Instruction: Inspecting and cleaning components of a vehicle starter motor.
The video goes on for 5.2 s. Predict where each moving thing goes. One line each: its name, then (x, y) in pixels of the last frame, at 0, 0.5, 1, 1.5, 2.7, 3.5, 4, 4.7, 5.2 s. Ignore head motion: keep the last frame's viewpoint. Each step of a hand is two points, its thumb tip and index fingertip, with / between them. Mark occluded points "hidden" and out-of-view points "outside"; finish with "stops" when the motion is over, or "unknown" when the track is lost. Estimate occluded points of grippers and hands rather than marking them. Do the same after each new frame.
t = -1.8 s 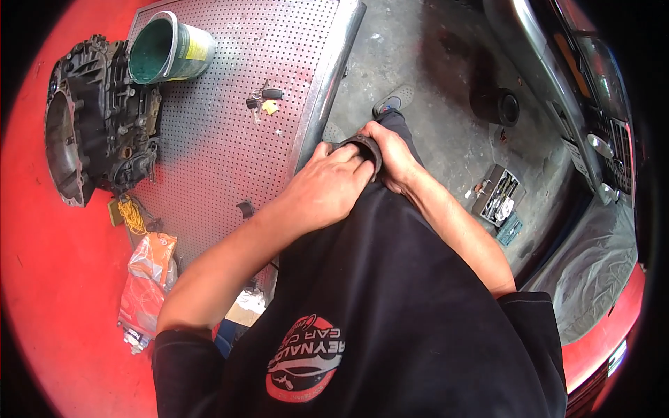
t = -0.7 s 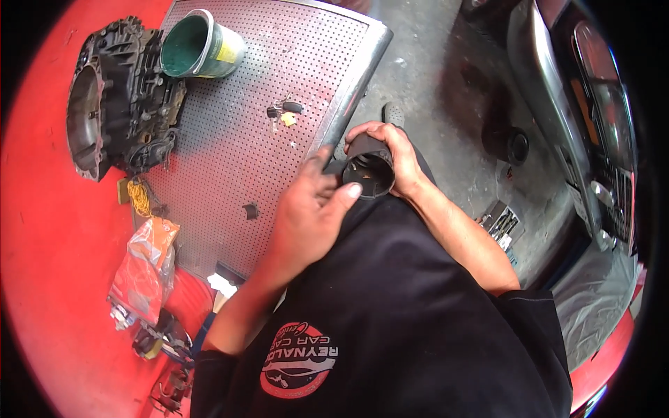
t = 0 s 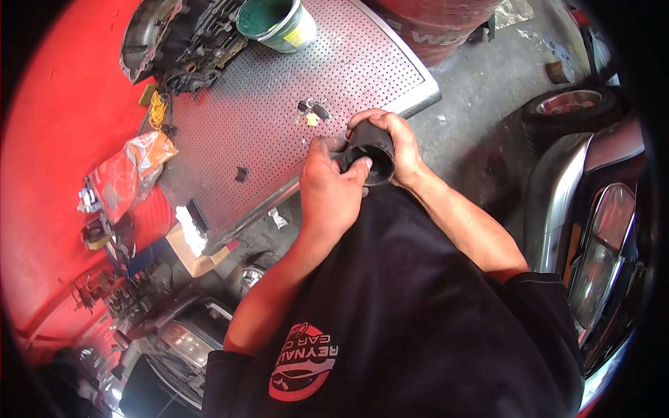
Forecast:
black cylindrical starter motor housing: (369, 155) (336, 142) (306, 138) (324, 149) (340, 143) (337, 142) (355, 147) (343, 160) (331, 166)
left hand: (366, 158)/(344, 147) (332, 147)/(310, 137) (287, 170)/(291, 129) (314, 175)/(310, 140) (340, 154)/(330, 150) (338, 140)/(337, 145) (322, 198)/(316, 165) (351, 186)/(342, 180) (332, 207)/(331, 188)
right hand: (375, 117)/(350, 124) (340, 108)/(317, 115) (321, 102)/(303, 112) (335, 115)/(319, 122) (352, 112)/(334, 115) (352, 109)/(335, 119) (345, 116)/(323, 135) (350, 135)/(339, 147) (338, 129)/(313, 143)

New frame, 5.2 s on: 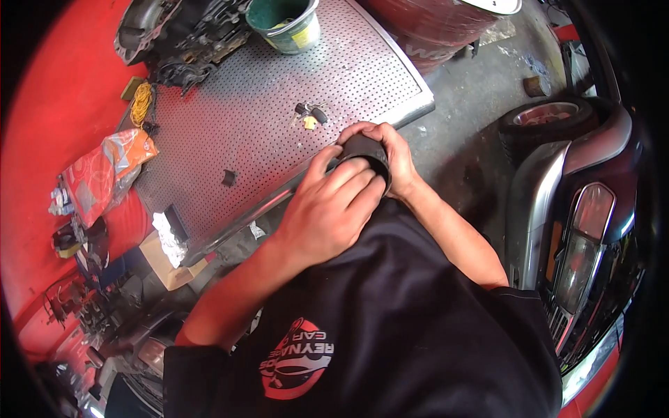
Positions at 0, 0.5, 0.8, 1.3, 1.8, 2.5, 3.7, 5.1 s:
black cylindrical starter motor housing: (365, 160) (369, 163) (371, 163) (365, 156) (351, 157) (343, 159) (355, 161) (387, 197)
left hand: (368, 202)/(373, 180) (363, 193)/(350, 121) (362, 182)/(360, 128) (349, 172)/(353, 127) (343, 172)/(334, 128) (355, 183)/(320, 135) (357, 172)/(346, 131) (392, 207)/(376, 164)
right hand: (368, 125)/(339, 137) (376, 119)/(345, 122) (378, 116)/(352, 118) (372, 179)/(372, 155) (389, 179)/(394, 171) (359, 198)/(370, 132) (328, 204)/(350, 193) (394, 235)/(389, 210)

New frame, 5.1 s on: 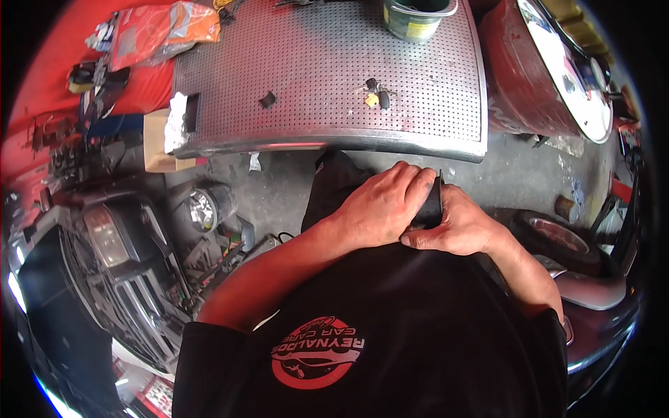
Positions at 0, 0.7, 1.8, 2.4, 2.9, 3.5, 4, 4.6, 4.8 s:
black cylindrical starter motor housing: (429, 203) (309, 129) (275, 83) (249, 55) (249, 55) (249, 55) (243, 32) (278, 67) (261, 78)
curved brownish magnet segment: hidden (333, 134) (248, 97) (214, 92) (224, 94) (214, 88) (237, 103) (246, 92) (246, 90)
left hand: (413, 215)/(426, 171) (325, 155)/(319, 117) (286, 108)/(289, 84) (286, 119)/(291, 127) (267, 149)/(286, 121) (263, 155)/(274, 118) (271, 58)/(254, 36) (279, 85)/(284, 75) (273, 102)/(278, 76)
right hand: (405, 239)/(411, 215) (372, 164)/(390, 141) (290, 149)/(331, 132) (271, 157)/(309, 123) (273, 152)/(310, 129) (288, 133)/(294, 124) (295, 145)/(302, 142) (284, 144)/(316, 132) (285, 140)/(318, 128)

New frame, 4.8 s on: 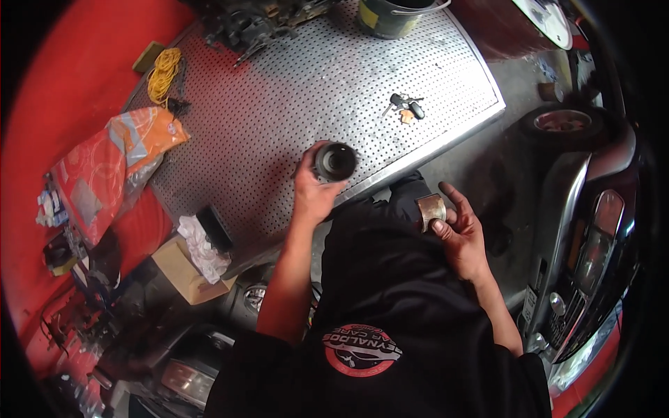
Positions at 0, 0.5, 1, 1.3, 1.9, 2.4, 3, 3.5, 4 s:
black cylindrical starter motor housing: (334, 162) (368, 193) (440, 200) (492, 191) (523, 188) (530, 191) (609, 251) (573, 216) (555, 207)
curved brownish magnet segment: (432, 211) (445, 199) (465, 158) (462, 114) (451, 98) (485, 102) stops
left hand: (345, 178)/(330, 146) (361, 195)/(345, 162) (427, 201)/(398, 167) (464, 195)/(449, 161) (494, 192)/(478, 162) (499, 207)/(485, 167) (553, 238)/(574, 198) (522, 221)/(546, 174) (522, 217)/(534, 167)
right hand: (431, 223)/(437, 188) (444, 206)/(438, 177) (453, 162)/(446, 138) (454, 119)/(456, 104) (447, 97)/(450, 88) (455, 121)/(441, 111) (612, 228)/(548, 174) (535, 156)/(536, 183) (526, 155)/(496, 160)

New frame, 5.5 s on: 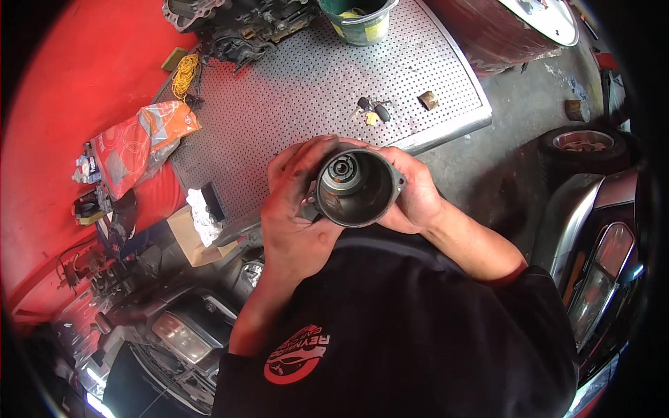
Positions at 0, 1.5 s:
left hand: (354, 202)/(333, 144) (361, 195)/(354, 137)
right hand: (372, 146)/(325, 144) (386, 143)/(338, 135)

